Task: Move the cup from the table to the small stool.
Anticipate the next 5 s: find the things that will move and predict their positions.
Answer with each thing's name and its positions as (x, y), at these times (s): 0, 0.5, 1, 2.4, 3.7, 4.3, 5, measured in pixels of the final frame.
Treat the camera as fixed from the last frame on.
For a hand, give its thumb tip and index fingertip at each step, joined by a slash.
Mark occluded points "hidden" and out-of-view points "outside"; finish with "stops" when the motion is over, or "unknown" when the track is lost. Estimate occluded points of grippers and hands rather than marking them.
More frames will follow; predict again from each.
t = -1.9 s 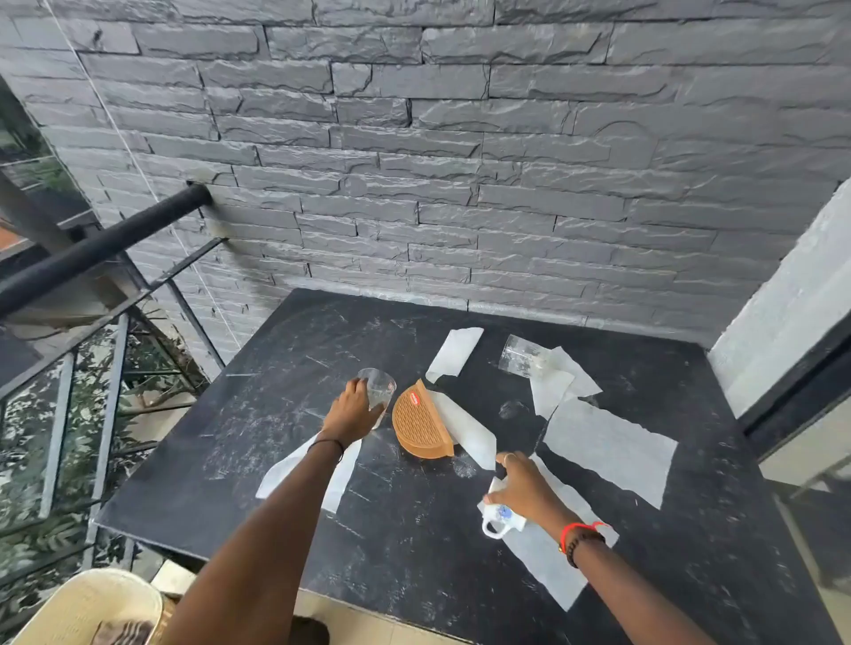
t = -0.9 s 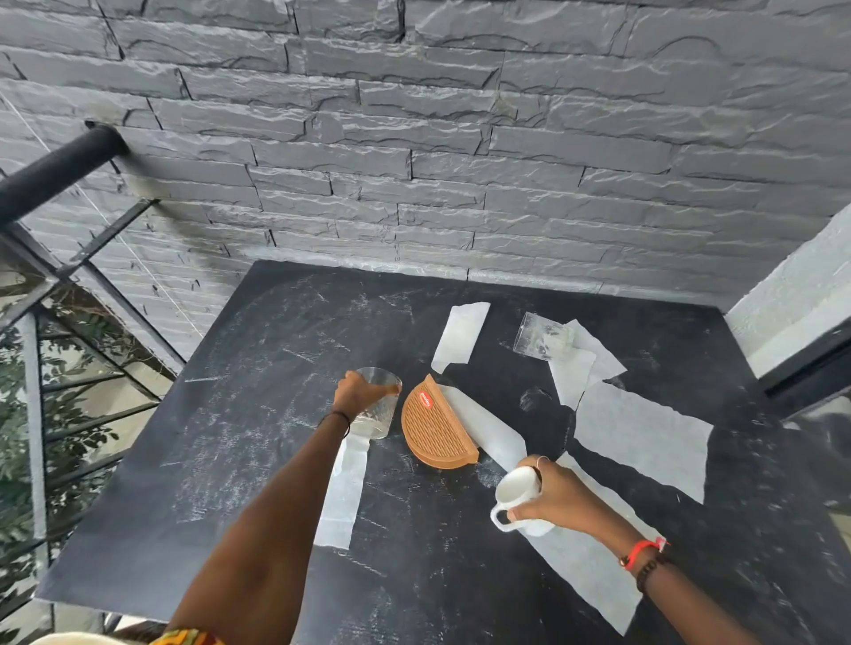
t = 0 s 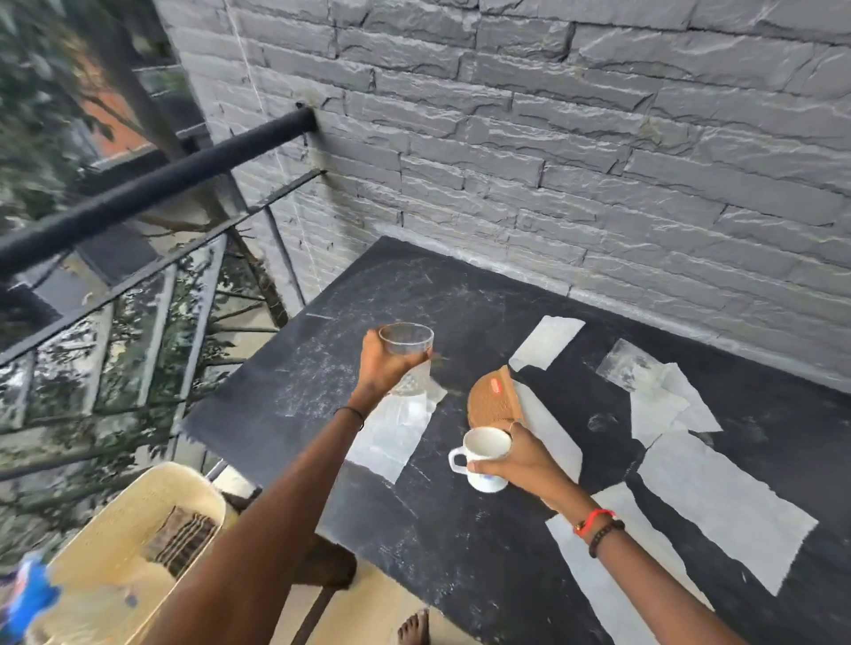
clear drinking glass: (407, 356) (229, 471) outside outside outside outside outside
small white mug: (485, 457) (329, 493) (191, 607) (196, 639) (188, 640) (185, 641) outside
left hand: (433, 354)/(397, 335) (263, 471)/(203, 446) outside outside outside outside outside
right hand: (466, 470)/(482, 435) (312, 516)/(333, 463) outside/(190, 588) (217, 640)/(180, 620) outside/(184, 619) outside/(184, 629) (201, 643)/(192, 601)

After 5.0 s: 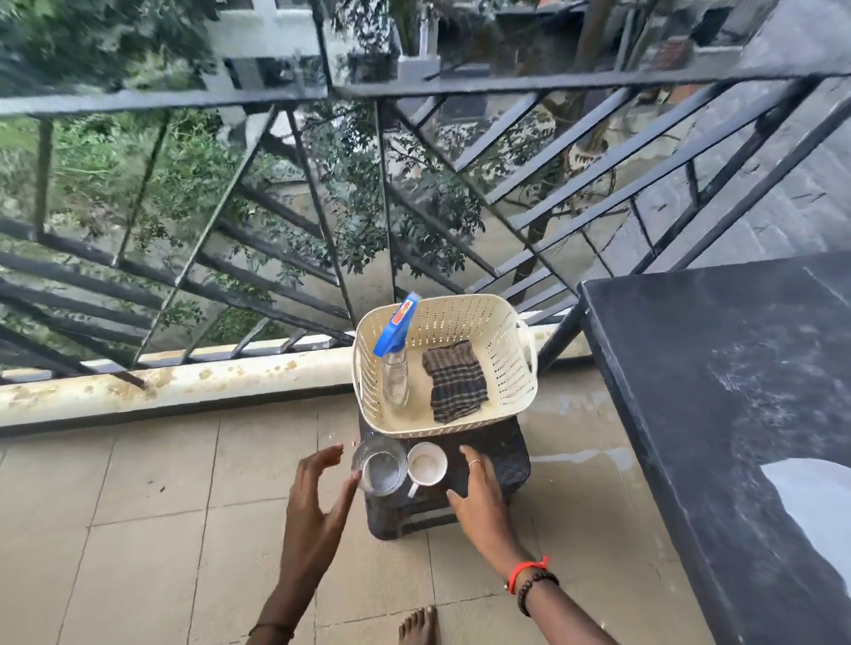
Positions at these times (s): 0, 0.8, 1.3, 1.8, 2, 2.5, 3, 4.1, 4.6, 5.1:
clear drinking glass: hidden outside outside outside outside outside outside (507, 494) (479, 472) (476, 474)
left hand: (359, 477)/(346, 452) outside outside outside outside outside outside (424, 525)/(439, 533) (409, 515)/(421, 521) (413, 510)/(427, 518)
right hand: (450, 491)/(462, 445) outside outside outside outside outside outside (470, 532)/(533, 461) (455, 501)/(499, 457) (449, 502)/(494, 460)

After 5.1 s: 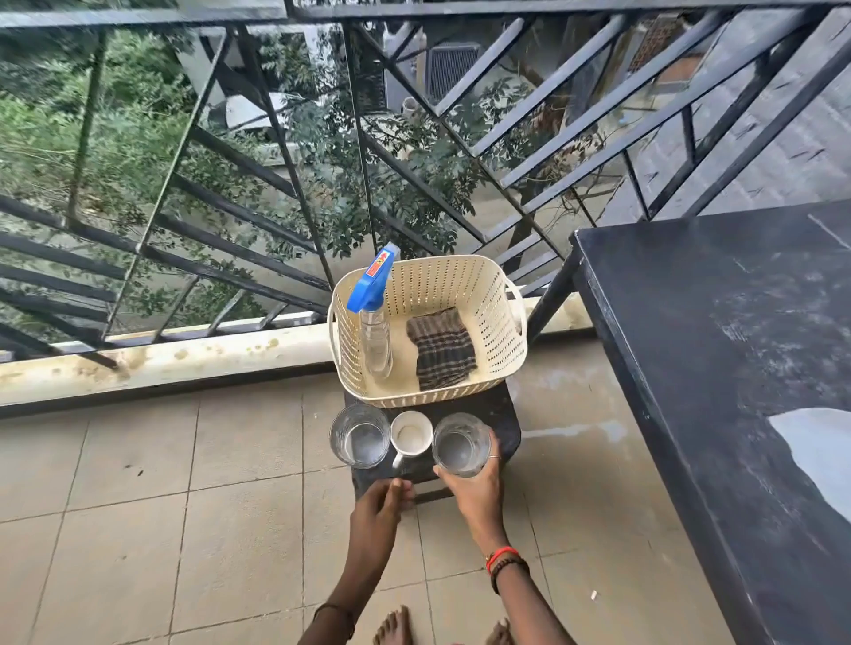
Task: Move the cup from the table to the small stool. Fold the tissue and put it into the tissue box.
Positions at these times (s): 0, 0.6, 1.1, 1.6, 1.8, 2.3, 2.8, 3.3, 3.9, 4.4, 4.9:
left hand: (395, 483)/(410, 490) (408, 484)/(423, 494) (415, 480)/(430, 491) (483, 469)/(500, 483) (525, 452)/(540, 468) outside outside outside outside outside outside
right hand: (434, 474)/(480, 429) (436, 465)/(482, 421) (438, 477)/(491, 430) (499, 492)/(529, 457) (544, 500)/(554, 468) outside outside outside outside outside outside

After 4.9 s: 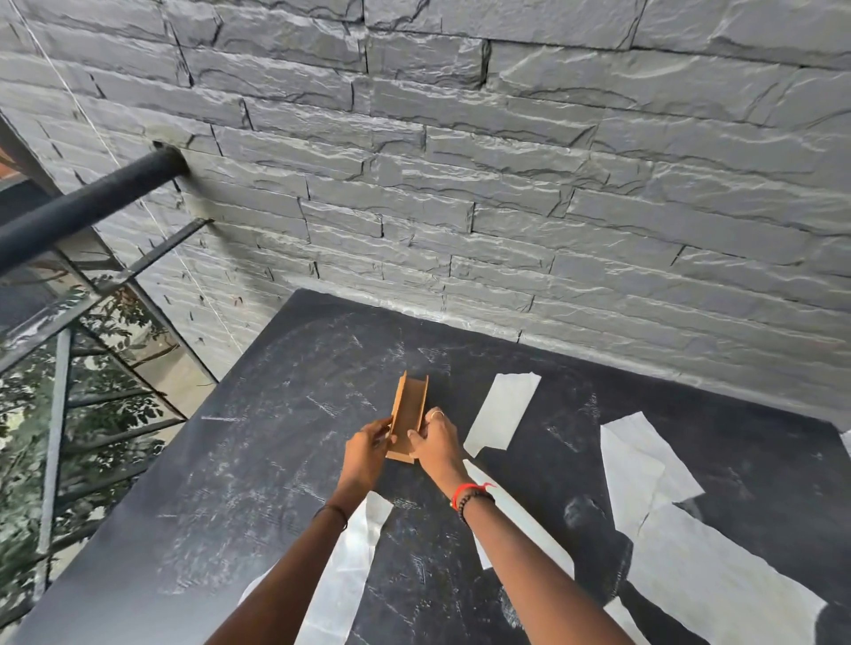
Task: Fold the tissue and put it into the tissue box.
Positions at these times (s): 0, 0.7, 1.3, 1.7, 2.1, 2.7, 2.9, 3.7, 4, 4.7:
white tissue sheet: (525, 521) (525, 521) (498, 541) (511, 585) (489, 587) (486, 580) (490, 591) outside stops
white tissue sheet: (622, 622) (622, 622) (622, 622) (622, 622) (622, 622) (622, 622) (622, 622) (622, 622) outside outside
left hand: (389, 439)/(390, 423) (379, 464)/(380, 458) (465, 528)/(467, 484) (494, 553)/(503, 505) (484, 529)/(482, 541) (477, 559)/(455, 552) (448, 560)/(444, 549) (494, 547)/(501, 545) (576, 617)/(577, 588) (597, 574)/(598, 552)
right hand: (411, 431)/(421, 429) (514, 501)/(510, 498) (524, 538)/(520, 543) (531, 549)/(509, 537) (515, 526)/(527, 517) (548, 540)/(538, 525) (544, 554)/(542, 539) (622, 637)/(635, 639) (636, 644)/outside (602, 582)/(587, 551)

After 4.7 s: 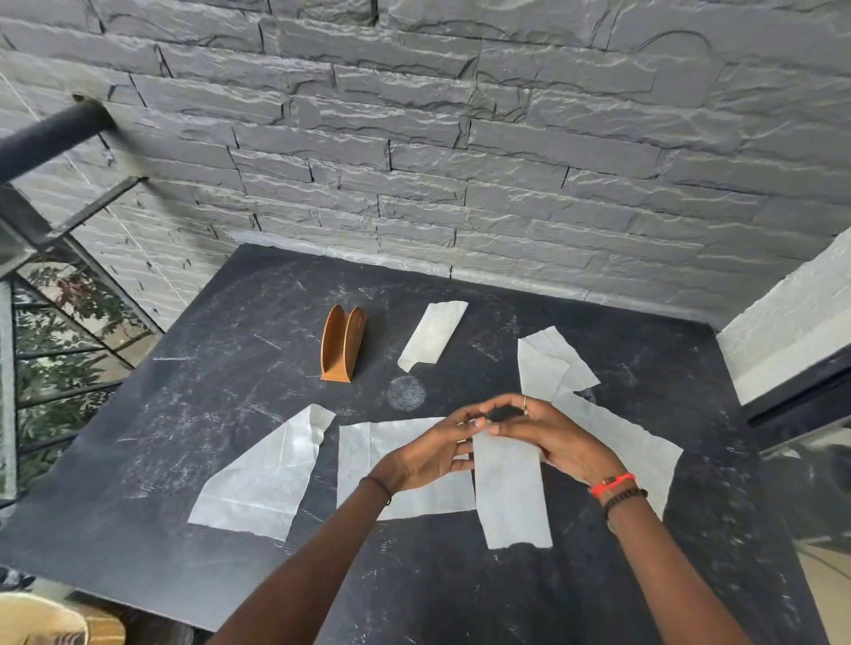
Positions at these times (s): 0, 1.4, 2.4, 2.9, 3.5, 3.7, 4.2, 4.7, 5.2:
white tissue sheet: (509, 483) (404, 459) (403, 474) stops
white tissue sheet: (265, 480) (265, 480) (265, 480) (270, 473) (273, 435) (319, 428) (378, 459) (413, 452) (401, 458)
left hand: (486, 424)/(495, 416) (357, 458)/(345, 419) (291, 424)/(286, 429) (298, 432)/(285, 419) (306, 407)/(305, 409) (320, 396)/(306, 412) (402, 400)/(393, 400) (364, 442)/(362, 433) (349, 446)/(340, 438)
right hand: (488, 427)/(482, 412) (455, 439)/(458, 424) (347, 402)/(334, 402) (305, 405)/(303, 407) (326, 383)/(325, 384) (365, 390)/(365, 390) (389, 412)/(411, 416) (455, 422)/(474, 440) (463, 435)/(467, 439)

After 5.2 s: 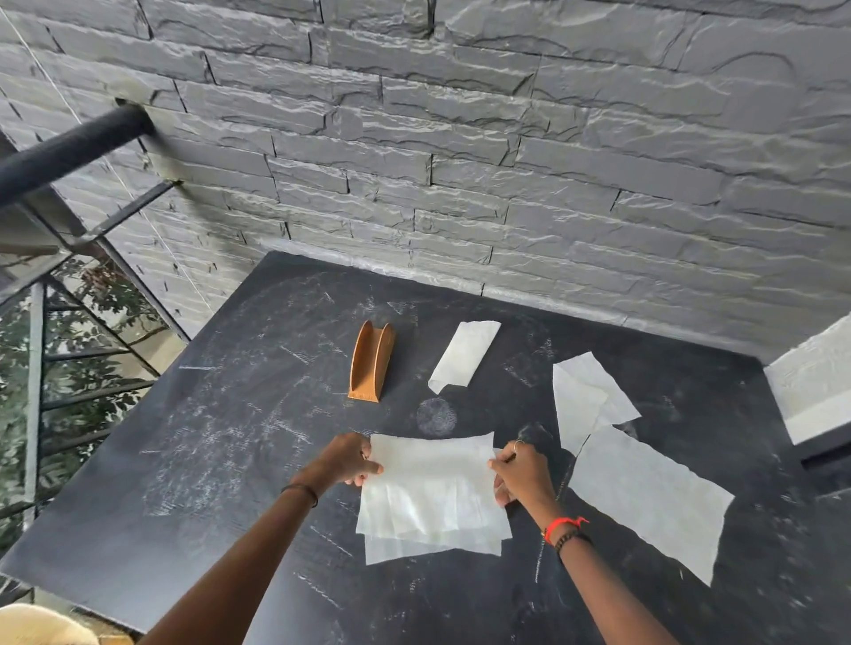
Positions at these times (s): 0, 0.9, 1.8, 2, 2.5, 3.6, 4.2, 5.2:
white tissue sheet: (464, 355) (464, 355) (467, 351) (460, 372) (444, 423) (431, 487) stops
left hand: (377, 470)/(367, 462) (443, 383)/(430, 365) (446, 330)/(442, 330) (446, 330)/(445, 337) (410, 368)/(410, 377) (386, 430)/(374, 423) (533, 408)/(533, 413) (585, 390)/(577, 391)
right hand: (498, 466)/(501, 471) (448, 381)/(449, 356) (500, 346)/(497, 343) (495, 373)/(487, 366) (512, 421)/(506, 420) (495, 431)/(498, 429) (593, 398)/(604, 416) (572, 381)/(578, 379)

